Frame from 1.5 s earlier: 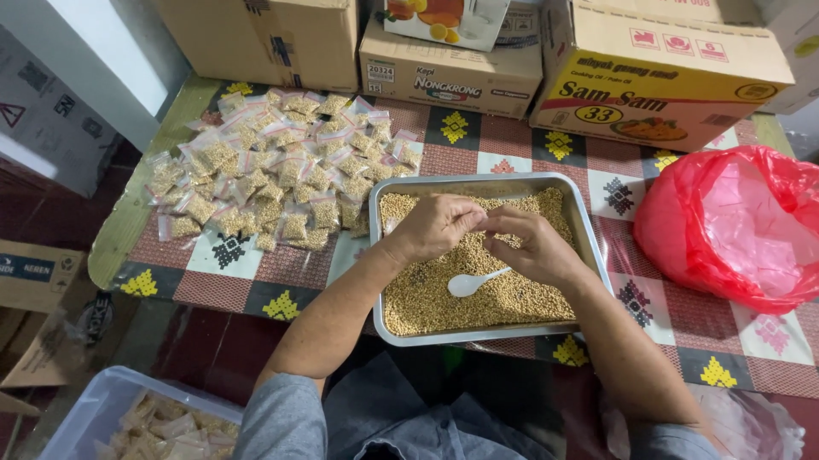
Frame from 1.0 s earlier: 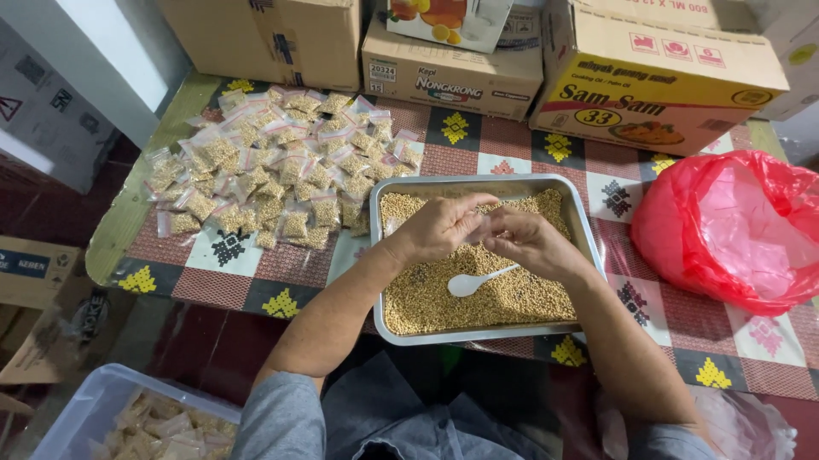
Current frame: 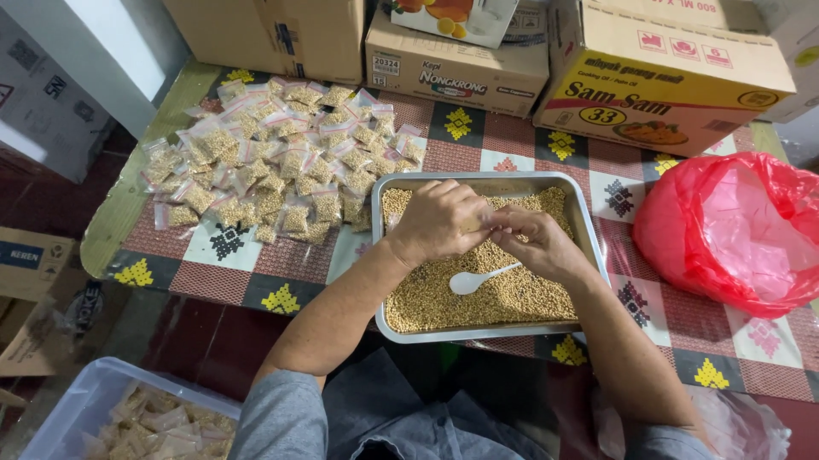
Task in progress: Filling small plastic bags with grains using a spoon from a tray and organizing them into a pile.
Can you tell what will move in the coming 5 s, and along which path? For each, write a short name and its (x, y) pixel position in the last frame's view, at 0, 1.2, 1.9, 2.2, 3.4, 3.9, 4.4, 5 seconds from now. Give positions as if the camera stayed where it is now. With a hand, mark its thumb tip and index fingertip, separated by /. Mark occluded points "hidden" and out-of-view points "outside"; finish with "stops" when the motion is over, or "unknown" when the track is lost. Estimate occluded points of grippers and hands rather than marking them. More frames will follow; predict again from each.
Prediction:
white plastic spoon: (476, 279) (489, 229) (463, 267) (453, 292) stops
small clear zip bag: (486, 222) (465, 201) (463, 200) (462, 201) (465, 207) stops
left hand: (490, 226)/(482, 214) (480, 206)/(472, 195) (480, 206)/(474, 196) (481, 209)/(475, 198) (483, 212)/(476, 204) stops
right hand: (495, 242)/(482, 229) (512, 236)/(506, 233) (487, 264)/(478, 264) (472, 289)/(460, 288) (466, 286)/(459, 281) stops

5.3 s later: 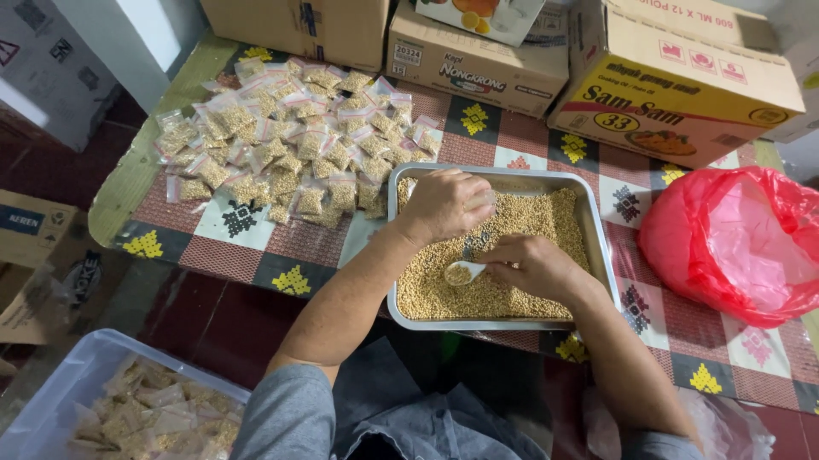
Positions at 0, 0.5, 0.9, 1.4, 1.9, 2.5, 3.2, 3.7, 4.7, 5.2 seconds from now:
white plastic spoon: (470, 270) (524, 218) (522, 200) (523, 199) (522, 193) (467, 254) (531, 186) (532, 173) (478, 235) (478, 235)
small clear zip bag: (482, 201) (482, 201) (484, 202) (486, 200) (488, 200) (472, 176) (481, 193) (479, 185) (491, 188) (511, 182)
left hand: (498, 210)/(490, 199) (494, 212)/(490, 200) (497, 217)/(483, 207) (492, 213)/(490, 201) (488, 213)/(488, 203) (488, 186)/(495, 161) (490, 198)/(490, 195) (485, 198)/(489, 184) (488, 198)/(501, 182) (507, 186)/(513, 180)
right hand: (488, 269)/(479, 265) (548, 228)/(537, 217) (549, 205)/(539, 193) (546, 196)/(548, 197) (549, 188)/(557, 202) (485, 249)/(486, 250) (558, 189)/(556, 183) (556, 175)/(569, 193) (498, 195)/(495, 192) (524, 191)/(520, 191)

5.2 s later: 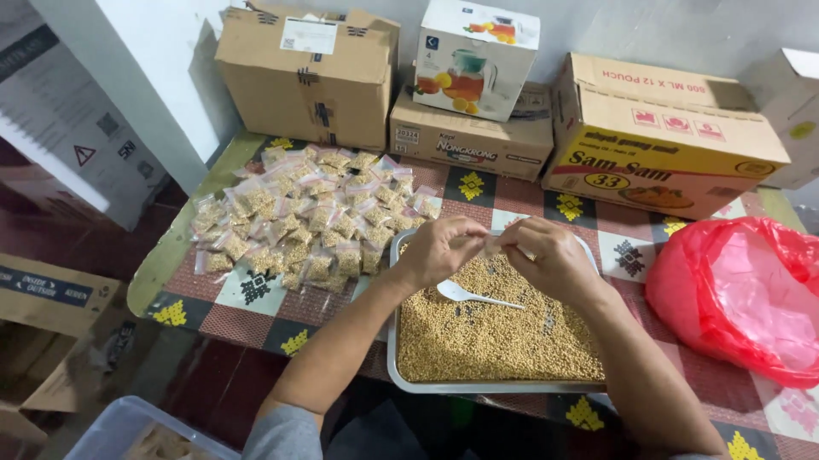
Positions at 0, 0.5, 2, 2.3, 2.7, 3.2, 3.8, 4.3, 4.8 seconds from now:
small clear zip bag: (491, 244) (501, 238) (424, 228) (329, 221) hidden hidden hidden hidden hidden
small clear zip bag: hidden hidden hidden hidden hidden hidden outside (510, 238) (506, 287)
left hand: (487, 248)/(493, 242) (492, 235)/(499, 240) (424, 223)/(429, 221) (339, 220)/(329, 206) (423, 301)/(415, 257) (413, 291)/(414, 256) (433, 275)/(431, 238) (479, 257)/(486, 235) (467, 256)/(466, 243)
right hand: (505, 252)/(501, 252) (511, 241)/(507, 236) (563, 252)/(560, 237) (703, 337)/(699, 337) (676, 360)/(675, 351) (731, 321)/(732, 317) outside (538, 247)/(531, 238) (506, 287)/(515, 280)

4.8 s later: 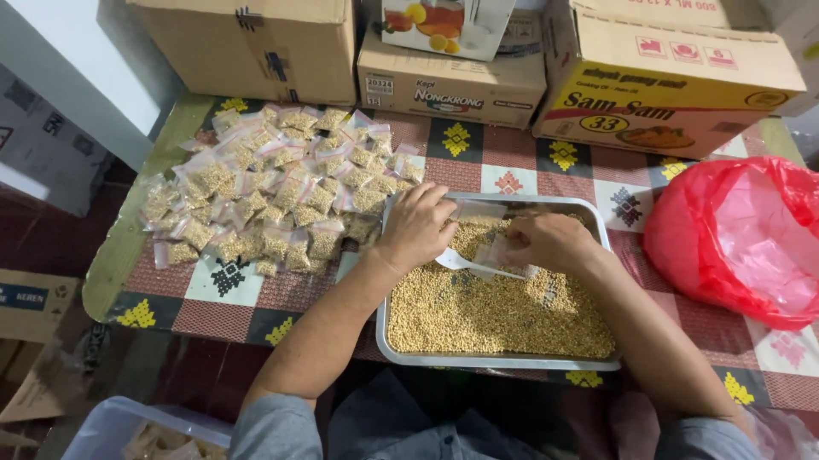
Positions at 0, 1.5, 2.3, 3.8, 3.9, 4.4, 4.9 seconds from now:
white plastic spoon: (466, 263) (466, 263) (466, 263) (467, 246) (469, 241) (451, 266) (443, 319)
small clear zip bag: (502, 253) (475, 237) (481, 242) (432, 201) stops
left hand: (458, 225)/(456, 210) (470, 221)/(470, 238) (496, 255)/(481, 229) (455, 205)/(452, 196) stops
right hand: (501, 254)/(511, 244) (495, 236)/(486, 226) (476, 258)/(472, 252) (489, 260)/(488, 253) (490, 251)/(488, 244) (476, 262)/(472, 256) (452, 312)/(455, 310)

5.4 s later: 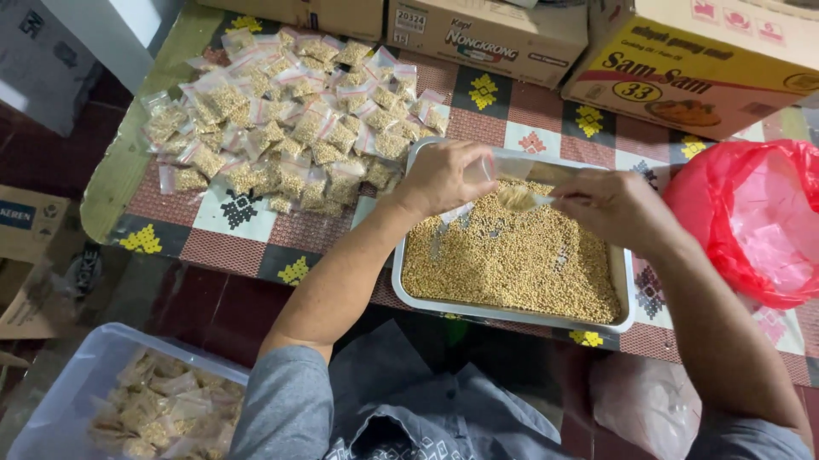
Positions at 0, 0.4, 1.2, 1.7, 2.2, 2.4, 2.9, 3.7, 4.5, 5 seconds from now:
white plastic spoon: (530, 199) (519, 169) (514, 271) (521, 213) (505, 170) (522, 158) (520, 224) stops
small clear zip bag: (479, 170) (491, 176) (476, 160) (484, 173) (487, 177) (483, 170) (494, 185) (512, 190) (510, 197) (508, 202)
left hand: (500, 186)/(492, 169) (497, 190)/(493, 175) (495, 174)/(489, 161) (497, 191)/(497, 168) (498, 195)/(495, 183) (498, 189)/(496, 173) (513, 210)/(515, 206) (509, 189)/(515, 193) (508, 191)/(510, 195) (506, 195)/(506, 200)
right hand: (558, 205)/(551, 197) (543, 166)/(547, 172) (536, 276)/(530, 271) (556, 222)/(548, 212) (544, 167)/(555, 178) (566, 177)/(576, 180) (516, 206)/(507, 189) (520, 195)/(517, 179) (514, 196)/(512, 193) (516, 198)/(515, 195)

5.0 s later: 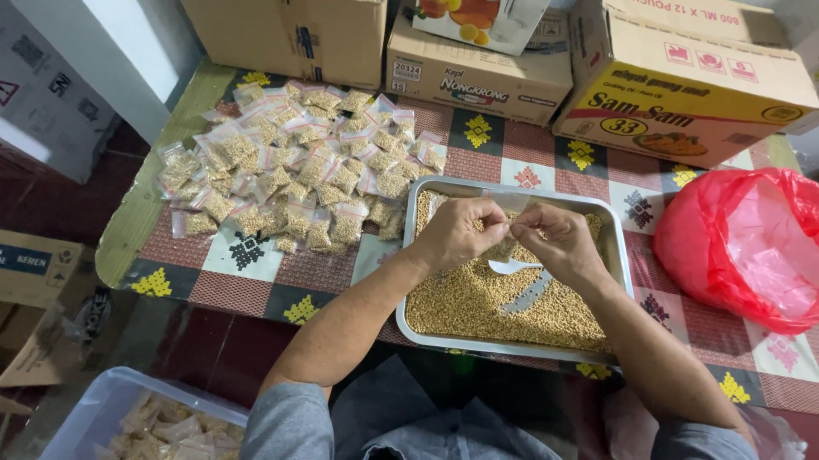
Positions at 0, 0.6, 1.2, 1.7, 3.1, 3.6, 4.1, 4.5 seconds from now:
small clear zip bag: (504, 238) (468, 201) hidden hidden hidden hidden hidden hidden
small clear zip bag: (447, 246) (447, 246) (447, 246) (466, 238) (499, 209) (493, 213) (493, 217) (494, 220)
left hand: (502, 232)/(502, 236) (468, 190)/(472, 199) (458, 181)/(458, 183) (448, 237)/(448, 230) (487, 204)/(484, 220) (488, 208)/(485, 223) (490, 208)/(481, 231) (492, 211)/(481, 233)
right hand: (512, 234)/(510, 231) (521, 222)/(514, 213) (464, 240)/(462, 219) (478, 239)/(479, 233) (506, 214)/(499, 206) (504, 218)/(500, 201) (506, 218)/(497, 214) (502, 230)/(494, 229)

